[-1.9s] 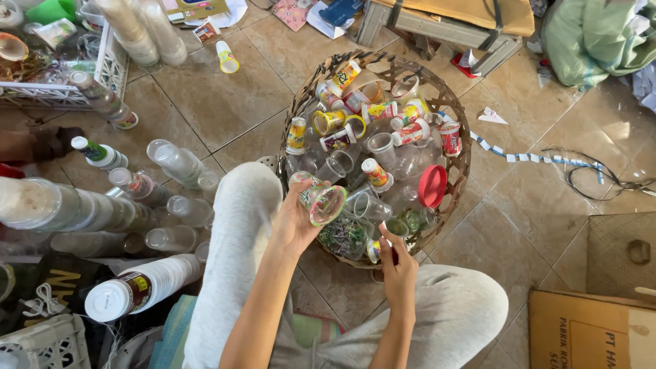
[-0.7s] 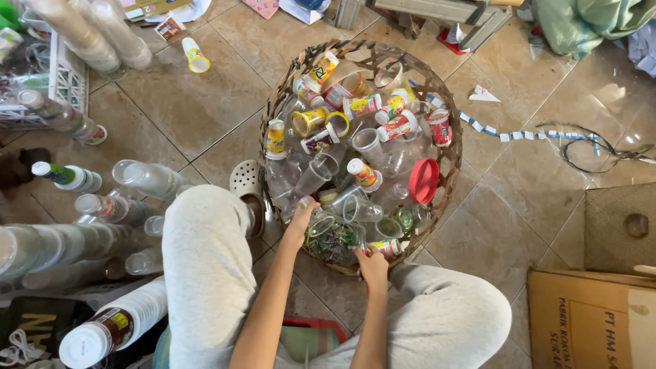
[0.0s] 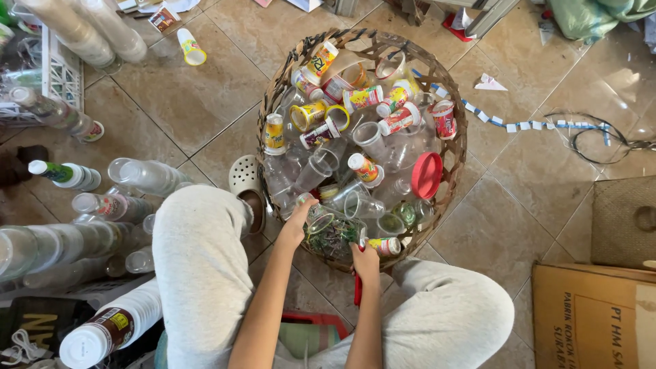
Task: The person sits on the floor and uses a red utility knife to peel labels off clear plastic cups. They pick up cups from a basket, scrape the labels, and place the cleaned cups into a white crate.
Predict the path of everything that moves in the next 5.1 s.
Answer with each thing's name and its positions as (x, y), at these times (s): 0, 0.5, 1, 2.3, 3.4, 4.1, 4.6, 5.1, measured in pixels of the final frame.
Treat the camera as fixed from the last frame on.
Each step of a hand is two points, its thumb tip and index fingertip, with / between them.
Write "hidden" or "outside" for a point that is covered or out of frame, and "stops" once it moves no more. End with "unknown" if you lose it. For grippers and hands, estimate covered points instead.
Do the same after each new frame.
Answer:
clear plastic cup with green rim: (315, 214) (308, 207) (304, 205) (308, 208) (310, 211) (311, 210) (318, 200) (336, 217)
red utility knife: (359, 281) (359, 277) (360, 276) (362, 267) (358, 247) (360, 249) (365, 234) (368, 261)
left hand: (312, 220)/(314, 200) (320, 194)/(295, 199) (318, 189)/(294, 191) (319, 196)/(298, 198) (320, 202)/(296, 203) (319, 198)/(294, 203) (325, 188)/(309, 176) (321, 200)/(336, 190)
right hand: (351, 245)/(360, 244) (355, 244)/(357, 249) (355, 240)/(359, 239) (352, 242)/(358, 243) (351, 243)/(353, 249) (353, 242)/(357, 249) (354, 230)/(360, 236) (354, 243)/(362, 266)

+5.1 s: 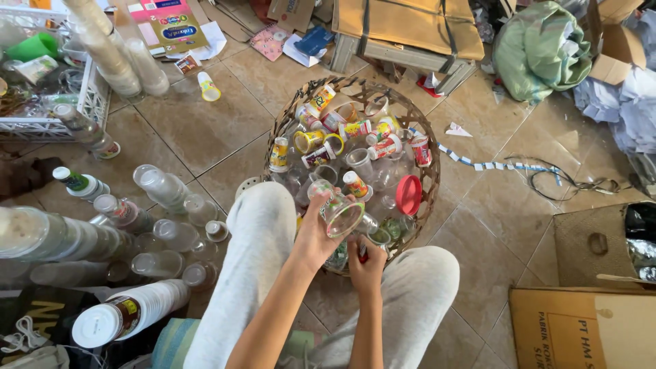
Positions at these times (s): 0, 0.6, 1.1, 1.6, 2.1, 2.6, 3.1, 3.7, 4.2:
clear plastic cup with green rim: (337, 210) (342, 218) (342, 227) (335, 224) (340, 231) (332, 224) (334, 226) (342, 222) (343, 221)
red utility knife: (363, 255) (363, 259) (370, 253) (351, 255) (360, 251) (349, 253) (352, 252) (358, 249) (359, 251)
left hand: (325, 193)/(337, 190) (343, 209)/(341, 194) (339, 213)/(337, 205) (329, 209)/(329, 207) (339, 213)/(337, 215) (329, 202)/(329, 208) (333, 204)/(333, 210) (353, 209)/(338, 206) (357, 212)/(338, 203)
right hand: (351, 239)/(358, 260) (353, 242)/(358, 260) (363, 242)/(366, 257) (343, 249)/(345, 240) (351, 242)/(354, 251) (343, 249)/(346, 245) (344, 251)/(347, 241) (350, 244)/(350, 249) (354, 247)/(361, 239)

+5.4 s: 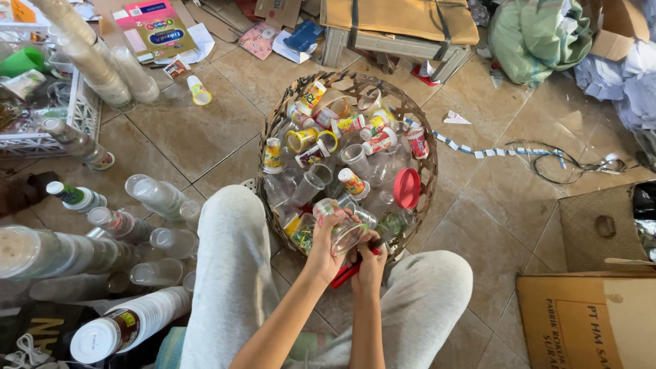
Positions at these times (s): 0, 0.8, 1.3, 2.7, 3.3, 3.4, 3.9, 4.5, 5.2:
clear plastic cup with green rim: (339, 227) (339, 225) (342, 230) (342, 220) (334, 219) (332, 219) (332, 218) (325, 230) (320, 235)
red utility knife: (352, 270) (355, 263) (369, 256) (367, 262) (368, 254) (367, 253) (365, 261) (361, 256) (353, 276)
left hand: (341, 210)/(338, 204) (336, 209)/(338, 206) (333, 212)/(337, 214) (344, 214)/(339, 201) (333, 208)/(336, 203) (332, 207)/(338, 202) (330, 203)/(334, 200) (321, 212)/(329, 212) (315, 216)/(322, 214)
right hand: (364, 234)/(363, 239) (367, 233)/(356, 245) (371, 232)/(357, 250) (363, 237)/(375, 231) (355, 231)/(362, 230) (353, 232)/(361, 229) (350, 233)/(357, 227) (344, 242)/(347, 237) (338, 253)/(342, 242)

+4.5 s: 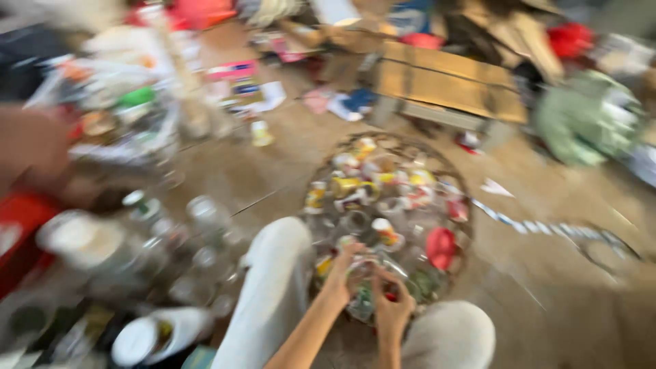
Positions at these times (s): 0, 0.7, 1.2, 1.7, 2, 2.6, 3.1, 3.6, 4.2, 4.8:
clear plastic cup with green rim: (357, 264) (352, 268) (344, 254) (348, 258) (354, 258) (361, 262) (366, 256) (354, 258) (362, 267) (289, 213)
red utility knife: (390, 295) (379, 314) (385, 321) (382, 310) (390, 309) (399, 310) (388, 310) (382, 311) (403, 312) (403, 301)
left hand: (356, 247)/(363, 249) (350, 248)/(356, 248) (339, 237)/(341, 231) (340, 242)/(339, 234) (349, 243)/(344, 233) (357, 244)/(359, 243) (355, 245)/(362, 234) (351, 247)/(350, 236) (361, 247)/(365, 249) (280, 208)/(286, 202)
right hand: (374, 279)/(378, 275) (367, 287)/(373, 278) (391, 288)/(392, 281) (361, 301)/(364, 298) (368, 296)/(372, 298) (379, 289)/(382, 290) (372, 301)/(374, 295) (363, 306)/(367, 305) (385, 294)/(387, 290) (391, 292)/(396, 285)

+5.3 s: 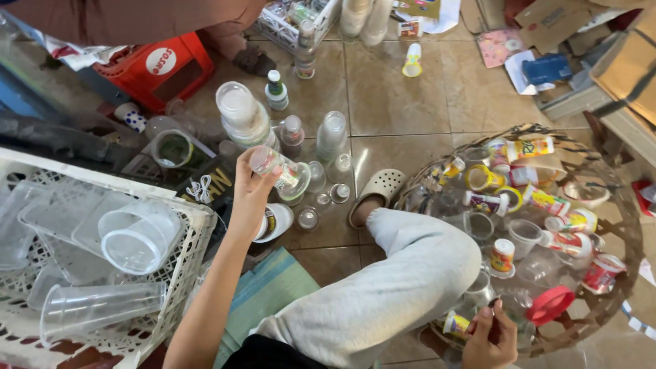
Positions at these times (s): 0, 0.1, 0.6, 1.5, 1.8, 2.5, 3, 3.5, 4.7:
clear plastic cup with green rim: (280, 172) (274, 177) (255, 182) (293, 181) (319, 208) (322, 229) (323, 246) (330, 261) (317, 219)
red utility knife: (492, 326) (490, 323) (495, 320) (470, 331) (459, 332) (446, 332) (443, 331) stops
left hand: (277, 173)/(264, 149) (270, 178)/(257, 157) (252, 186)/(234, 167) (298, 192)/(281, 167) (321, 218)/(312, 191) (321, 237)/(319, 213) (323, 254)/(322, 231) (329, 269)/(330, 249) (326, 222)/(327, 216)
right hand: (487, 312)/(493, 307) (486, 308)/(489, 305) (489, 303)/(494, 301) (483, 311)/(487, 301) (468, 312)/(475, 301) (450, 311)/(458, 300) (452, 309)/(458, 297) (457, 307)/(462, 293) (454, 306)/(455, 298)

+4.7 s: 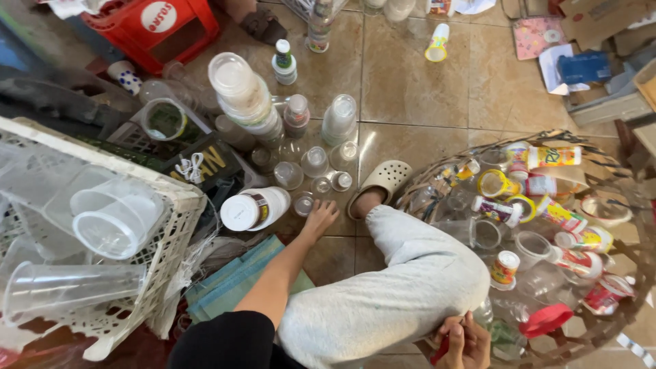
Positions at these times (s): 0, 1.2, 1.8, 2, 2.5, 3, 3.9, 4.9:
clear plastic cup with green rim: (324, 208) (329, 200) (341, 220) (348, 232) (348, 232) (348, 232) hidden hidden
red utility knife: (443, 346) (431, 333) (447, 367) outside outside outside outside outside
left hand: (333, 212)/(335, 206) (327, 224)/(335, 207) (364, 230)/(365, 224) (364, 291)/(368, 280) (362, 300)/(366, 298) (447, 359)/(455, 359) (440, 296)/(453, 289) (443, 314)/(453, 301)
right hand: (459, 327)/(461, 318) (441, 315)/(449, 303) (464, 346)/(473, 336) (477, 359)/(488, 346) (482, 368)/(492, 357) outside outside outside

